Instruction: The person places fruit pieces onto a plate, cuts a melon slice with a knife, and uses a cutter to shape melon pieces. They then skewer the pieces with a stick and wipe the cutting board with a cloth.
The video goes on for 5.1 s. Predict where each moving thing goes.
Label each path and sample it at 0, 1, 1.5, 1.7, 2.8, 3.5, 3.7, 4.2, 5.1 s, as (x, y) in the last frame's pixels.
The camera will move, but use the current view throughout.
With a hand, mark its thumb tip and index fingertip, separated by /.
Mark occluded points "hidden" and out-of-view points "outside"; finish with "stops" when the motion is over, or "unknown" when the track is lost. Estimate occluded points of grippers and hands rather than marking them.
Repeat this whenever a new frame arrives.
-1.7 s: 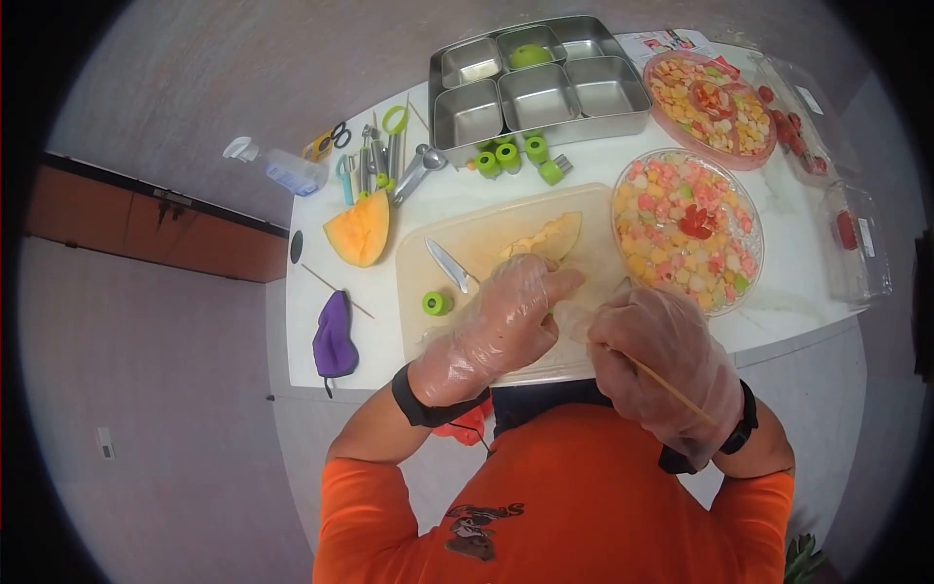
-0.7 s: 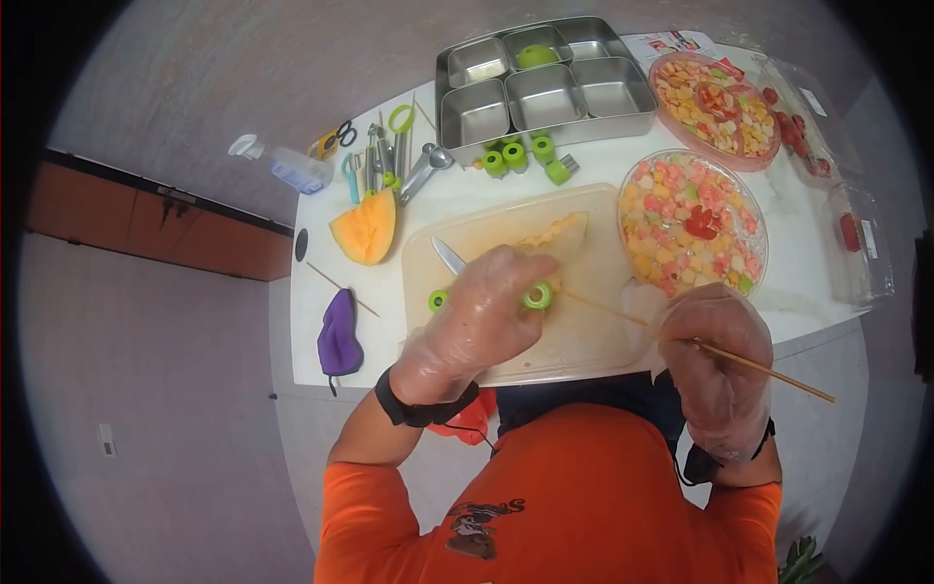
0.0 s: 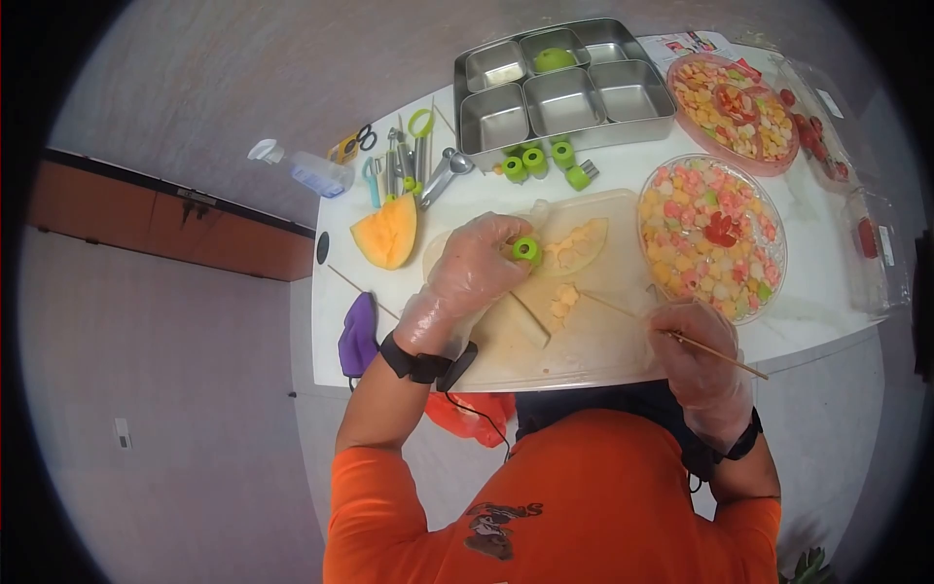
green fruit cutter: (525, 251) (540, 239) (575, 254) (576, 252) (573, 253) (562, 238) (552, 234) (538, 297) (558, 311)
wooden skewer: (671, 334) (679, 315) (690, 324) (690, 323) (684, 325) (649, 320) (655, 323) (722, 371) (647, 379)
left hand: (524, 261)/(522, 231) (538, 253)/(539, 218) (571, 266)/(582, 240) (572, 264)/(580, 239) (573, 269)/(574, 238) (552, 251)/(552, 231) (540, 244)/(548, 228) (509, 301)/(536, 269) (552, 321)/(567, 282)
right hand: (659, 334)/(660, 327) (666, 314)/(669, 305) (676, 323)/(682, 314) (676, 322)/(681, 314) (677, 325)/(679, 317) (657, 338)/(654, 326) (659, 336)/(656, 324) (701, 360)/(707, 361) (649, 381)/(651, 376)

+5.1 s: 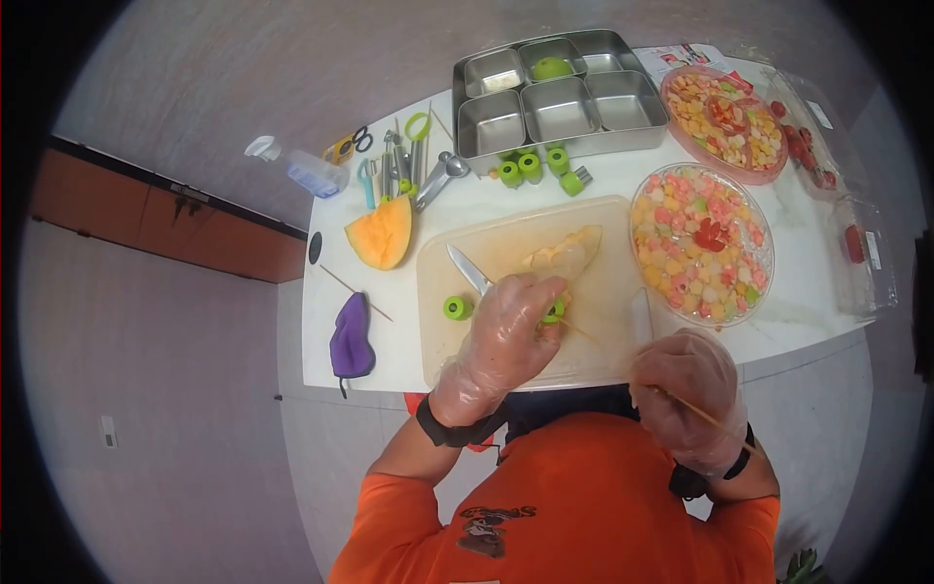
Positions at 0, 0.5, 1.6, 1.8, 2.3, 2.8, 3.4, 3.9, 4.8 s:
green fruit cutter: (553, 311) hidden (509, 256) (501, 244) (498, 258) (518, 264) (494, 229) stops
wooden skewer: (642, 374) (603, 345) (678, 350) (672, 341) (669, 338) (671, 341) (672, 337) (695, 318) (699, 315)
left hand: (547, 321)/(562, 282) (556, 325)/(576, 297) (508, 268)/(500, 226) (498, 254)/(491, 216) (496, 266)/(492, 251) (514, 275)/(510, 260) (497, 245)/(488, 232) (535, 276)/(533, 246) (540, 276)/(548, 254)
right hand: (644, 376)/(646, 370) (601, 352)/(594, 342) (668, 353)/(672, 349) (664, 344)/(667, 338) (661, 342)/(665, 336) (664, 342)/(669, 338) (665, 339)/(670, 333) (691, 325)/(694, 318) (694, 324)/(696, 312)

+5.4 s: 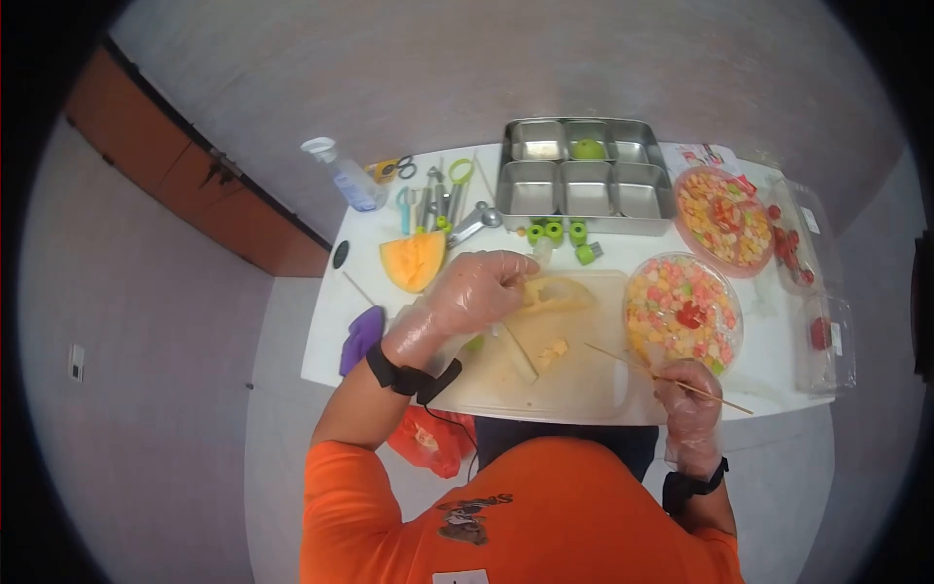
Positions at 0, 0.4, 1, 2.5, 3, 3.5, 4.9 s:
wooden skewer: (668, 378) (687, 363) (659, 337) hidden (413, 438) (439, 426) (406, 431)
thin melon slice: (552, 295) (376, 393) (428, 437) stops
left hand: (513, 289)/(527, 273) (328, 419)/(325, 403) (407, 462)/(406, 464) (404, 482)/(418, 487) (428, 460)/(430, 457) (451, 440)/(457, 439) (429, 448)/(433, 447)
right hand: (660, 384)/(663, 378) (652, 374)/(652, 362) (640, 352)/(638, 339) (396, 456)/(378, 444) (420, 442)/(403, 426) (421, 441)/(406, 431) (414, 443)/(399, 436)

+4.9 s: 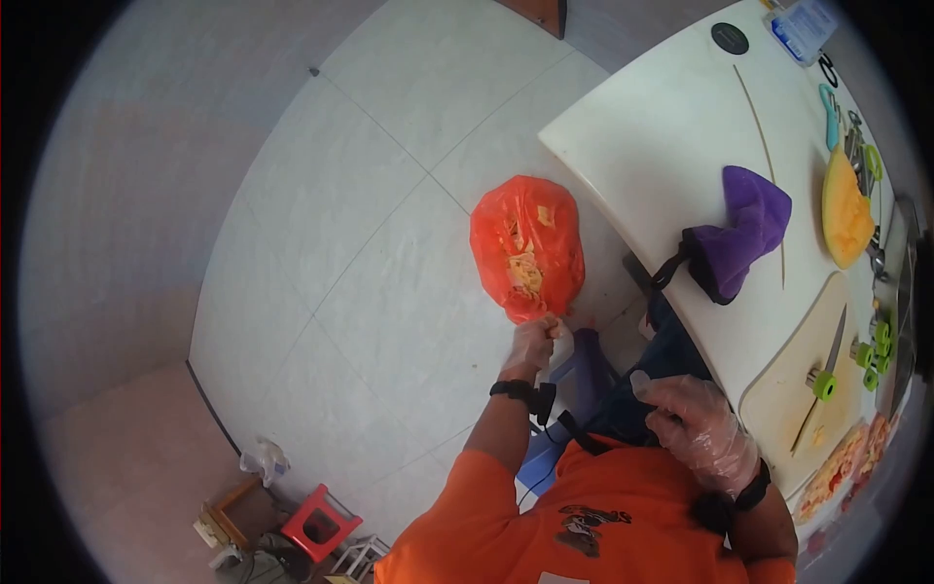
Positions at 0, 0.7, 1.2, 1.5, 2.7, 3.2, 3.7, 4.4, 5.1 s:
wooden skewer: (534, 270) (660, 286) (778, 306) (844, 321) stops
left hand: (551, 316)/(558, 320) (583, 395)/(581, 384) (820, 374)/(804, 376) (794, 360)/(776, 355) (786, 449)/(785, 449) (779, 431)/(789, 438) (779, 430)/(790, 434) stops
right hand: (659, 418)/(648, 392) (727, 543)/(734, 532) (795, 524)/(803, 516) (803, 506)/(811, 498) (843, 512)/(847, 502) (831, 513)/(827, 512) (846, 512)/(843, 507) (843, 494)/(834, 493) (850, 521)/(850, 519)

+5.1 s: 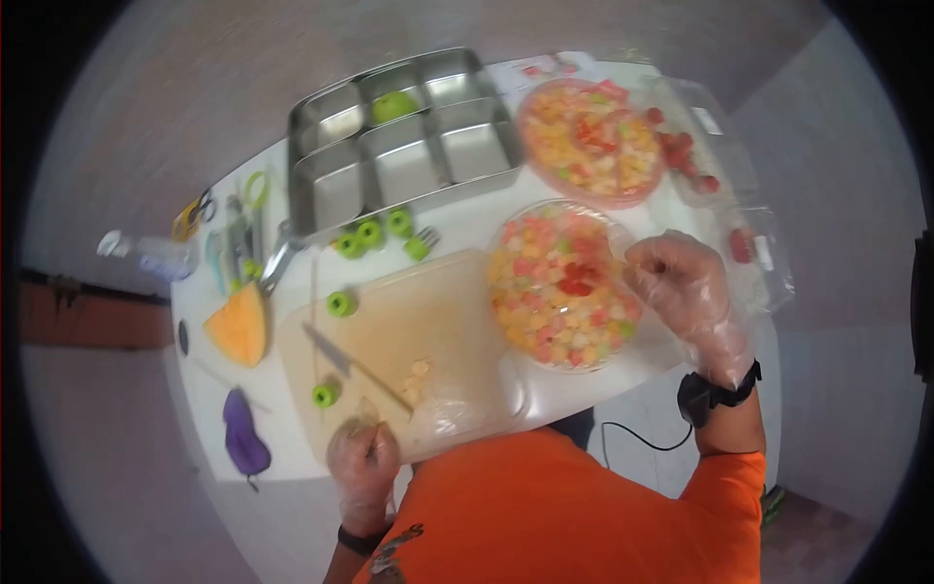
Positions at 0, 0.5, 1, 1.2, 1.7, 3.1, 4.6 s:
small shaped melon piece: hidden hidden (427, 377) (427, 380) (653, 277) (669, 286) hidden
small shaped melon piece: hidden hidden hidden (392, 412) (549, 322) hidden hidden
left hand: (378, 431)/(372, 429) (377, 429)/(370, 432) (379, 438)/(369, 434) (393, 432)/(377, 417) (567, 339)/(559, 309) (605, 269)/(625, 267) (423, 397)/(430, 387)
right hand: (630, 275)/(635, 267) (431, 385)/(411, 356) (434, 381)/(434, 369) (434, 386)/(440, 378) (654, 279)/(655, 271) (666, 292)/(667, 284) (562, 404)/(563, 398)

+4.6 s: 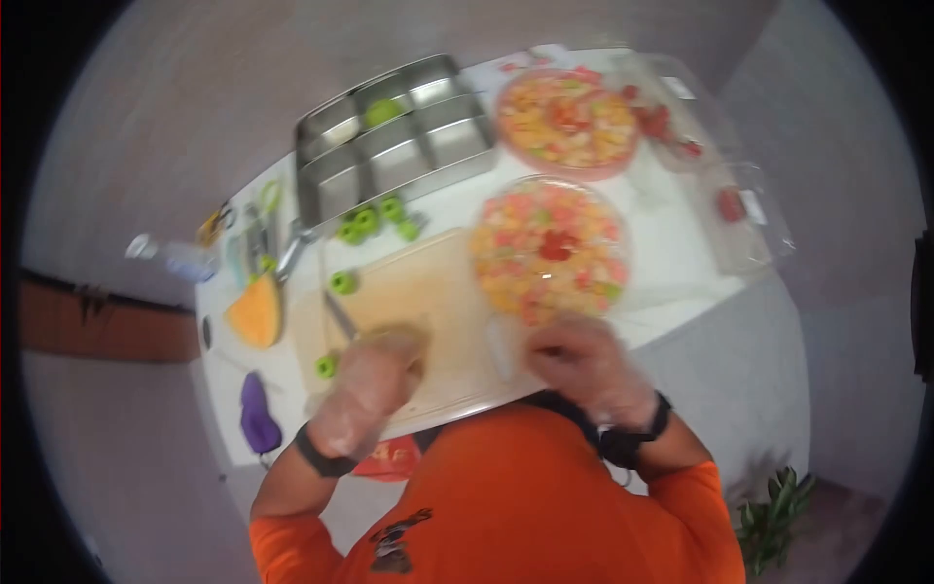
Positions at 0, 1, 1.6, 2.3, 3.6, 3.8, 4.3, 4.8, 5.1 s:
small shaped melon piece: hidden hidden (461, 357) (614, 233) hidden hidden hidden hidden hidden
left hand: (413, 361)/(419, 352) (414, 364)/(408, 362) (457, 365)/(448, 349) (446, 366)/(440, 352) (406, 365)/(401, 332) (427, 363)/(429, 333) (437, 354)/(439, 342) (445, 340)/(445, 330) (447, 346)/(449, 334)
right hand: (536, 356)/(536, 349) (484, 375)/(484, 368) (475, 365)/(473, 349) (622, 232)/(627, 236) (601, 283)/(610, 287) (563, 326)/(570, 322) (501, 378)/(503, 371) (491, 371)/(488, 352) (499, 363)/(496, 346)

